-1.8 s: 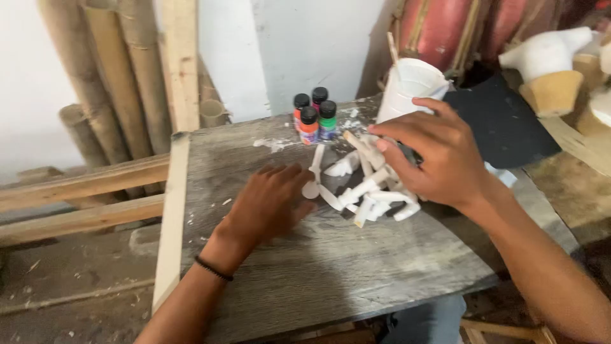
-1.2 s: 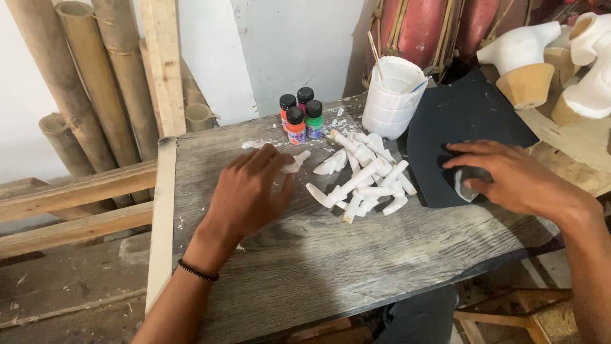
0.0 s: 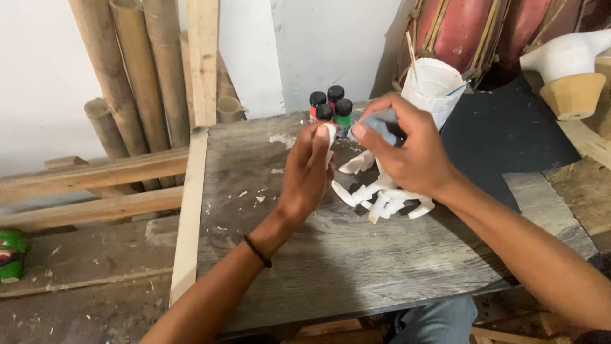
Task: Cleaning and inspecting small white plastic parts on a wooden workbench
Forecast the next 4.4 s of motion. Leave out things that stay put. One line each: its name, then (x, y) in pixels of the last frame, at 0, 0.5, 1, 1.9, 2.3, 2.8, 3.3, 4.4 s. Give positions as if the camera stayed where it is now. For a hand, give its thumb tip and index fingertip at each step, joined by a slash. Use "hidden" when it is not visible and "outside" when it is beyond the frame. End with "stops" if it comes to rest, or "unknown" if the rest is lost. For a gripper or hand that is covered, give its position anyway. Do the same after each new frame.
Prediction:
small white elongated part with a rounded end: (328, 151) (345, 152) (345, 151) (338, 147) (341, 147) (339, 147) (340, 145) (342, 154)
small folded gray sandpaper piece: (380, 127) (375, 131) (377, 135) (368, 146) (374, 133) (367, 141) stops
left hand: (320, 127)/(334, 129) (345, 152)/(357, 141) (345, 157)/(355, 143) (342, 153)/(350, 137) (342, 154)/(347, 142) (344, 155)/(348, 143) (342, 155)/(348, 145) (346, 161)/(347, 140)
right hand: (360, 126)/(364, 121) (360, 125)/(366, 119) (362, 128)/(372, 127) (350, 143)/(362, 142) (356, 128)/(369, 129) (350, 135)/(363, 135) (349, 140)/(365, 137) (349, 142)/(362, 139)

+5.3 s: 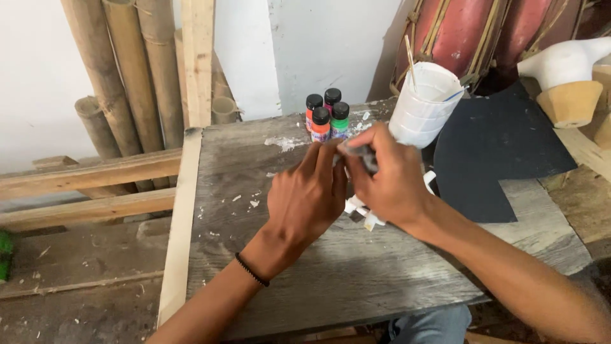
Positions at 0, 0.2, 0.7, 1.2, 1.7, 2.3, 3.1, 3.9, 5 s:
small folded gray sandpaper piece: (364, 156) (365, 151) (368, 153) (372, 153) (371, 156) (372, 155) (380, 141) stops
left hand: (339, 165)/(341, 145) (339, 164)/(341, 144) (340, 164)/(342, 145) (340, 164)/(345, 147) (343, 164)/(343, 149) (342, 164)/(343, 149) (341, 163)/(345, 153) (337, 162)/(347, 157) (337, 155)/(355, 155)
right hand: (344, 150)/(352, 146) (347, 149)/(357, 144) (352, 143)/(361, 142) (354, 141)/(367, 145) (350, 144)/(362, 146) (356, 141)/(369, 142) (360, 128)/(370, 132) (358, 139)/(364, 137) (354, 138)/(365, 138)

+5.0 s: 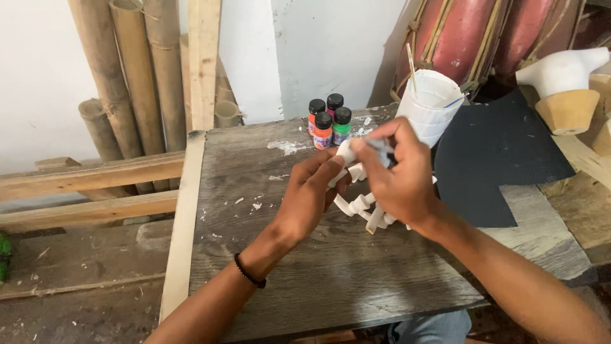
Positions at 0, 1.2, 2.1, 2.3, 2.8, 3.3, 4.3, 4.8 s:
small white elongated part with a rounded end: (341, 162) (337, 174) (337, 177) (338, 175) (345, 176) (343, 170) (349, 159) (347, 161)
small folded gray sandpaper piece: (380, 149) (379, 150) (374, 161) (381, 151) (386, 149) (384, 149) stops
left hand: (341, 160)/(358, 160) (335, 158)/(344, 185) (336, 165)/(356, 163) (336, 164)/(355, 154) (340, 169)/(360, 154) (342, 161)/(361, 147) (343, 163)/(363, 144) (344, 161)/(367, 151)

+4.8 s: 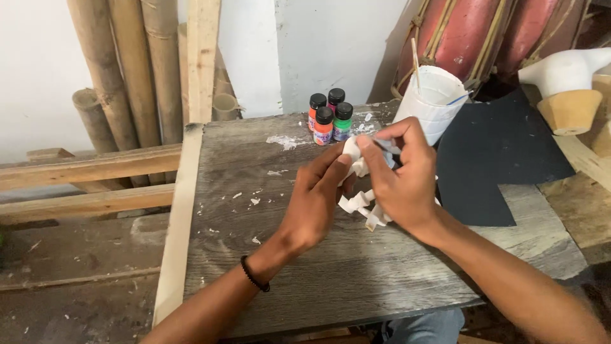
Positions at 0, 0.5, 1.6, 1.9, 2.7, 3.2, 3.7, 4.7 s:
small white elongated part with a rounded end: (349, 157) (348, 156) (340, 173) stops
small folded gray sandpaper piece: (386, 150) (386, 148) (382, 152) (381, 153) (369, 164) (369, 164) (377, 152) (377, 153)
left hand: (347, 157)/(370, 147) (344, 159)/(367, 153) (339, 160)/(355, 179) (337, 157)/(350, 177) (338, 156)/(337, 187) (335, 157)/(335, 186) (337, 154)/(339, 182) (337, 159)/(354, 162)
right hand: (369, 137)/(380, 141) (364, 139)/(373, 141) (360, 141)/(372, 145) (358, 143)/(376, 146) (351, 155)/(363, 155) (352, 153)/(364, 156) (359, 140)/(374, 144) (357, 140)/(370, 144)

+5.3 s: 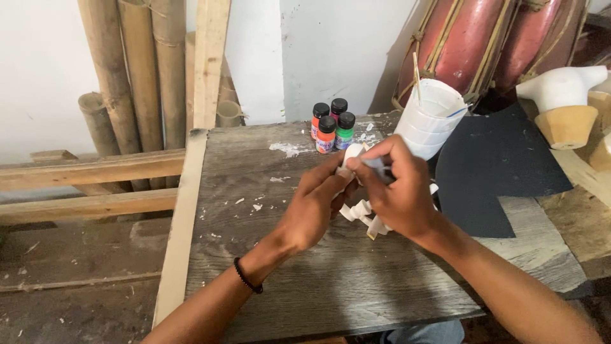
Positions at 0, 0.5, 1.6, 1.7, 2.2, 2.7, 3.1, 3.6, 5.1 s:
small folded gray sandpaper piece: (375, 167) (385, 160) (382, 162) (373, 168) (382, 166) (385, 152) (388, 149) (381, 163) (375, 169)
left hand: (346, 177)/(365, 163) (353, 180)/(362, 154) (350, 182)/(344, 128) (347, 188)/(343, 133) (344, 189)/(349, 129) (345, 186)/(348, 127) (350, 185)/(355, 148) (348, 185)/(354, 149) (349, 181)/(360, 152)
right hand: (353, 159)/(366, 158) (362, 155)/(377, 154) (361, 151)/(376, 152) (349, 161)/(366, 162) (358, 158)/(371, 157) (366, 144)/(379, 149) (367, 135)/(379, 139) (354, 154)/(369, 153) (348, 163)/(365, 163)

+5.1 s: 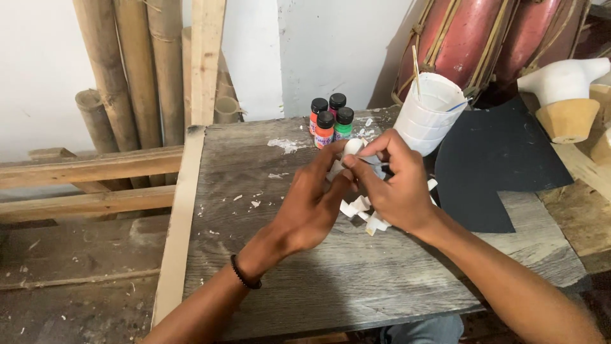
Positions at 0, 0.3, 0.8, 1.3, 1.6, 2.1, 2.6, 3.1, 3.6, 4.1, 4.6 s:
small white elongated part with a rounded end: (339, 166) (345, 167) (344, 164) (342, 179) (339, 179) (337, 177) (339, 179) (341, 178) stops
small folded gray sandpaper piece: (373, 164) (389, 153) (374, 169) (388, 159) (382, 160) (385, 158) (374, 168) (387, 153) stops
left hand: (347, 177)/(358, 147) (352, 178)/(362, 149) (341, 172)/(359, 148) (340, 170)/(359, 150) (338, 167)/(363, 155) (337, 164)/(361, 152) (340, 165)/(363, 155) (341, 166)/(361, 149) (345, 172)/(363, 154) (341, 167)/(358, 149) (342, 173)/(356, 153)
right hand: (345, 159)/(363, 159) (367, 143)/(380, 146) (342, 164)/(358, 162) (367, 144)/(381, 146) (357, 153)/(372, 152) (365, 144)/(382, 146) (351, 156)/(365, 158) (366, 138)/(380, 144) (377, 141)/(384, 147) (369, 139)/(380, 148) (367, 140)/(378, 150)

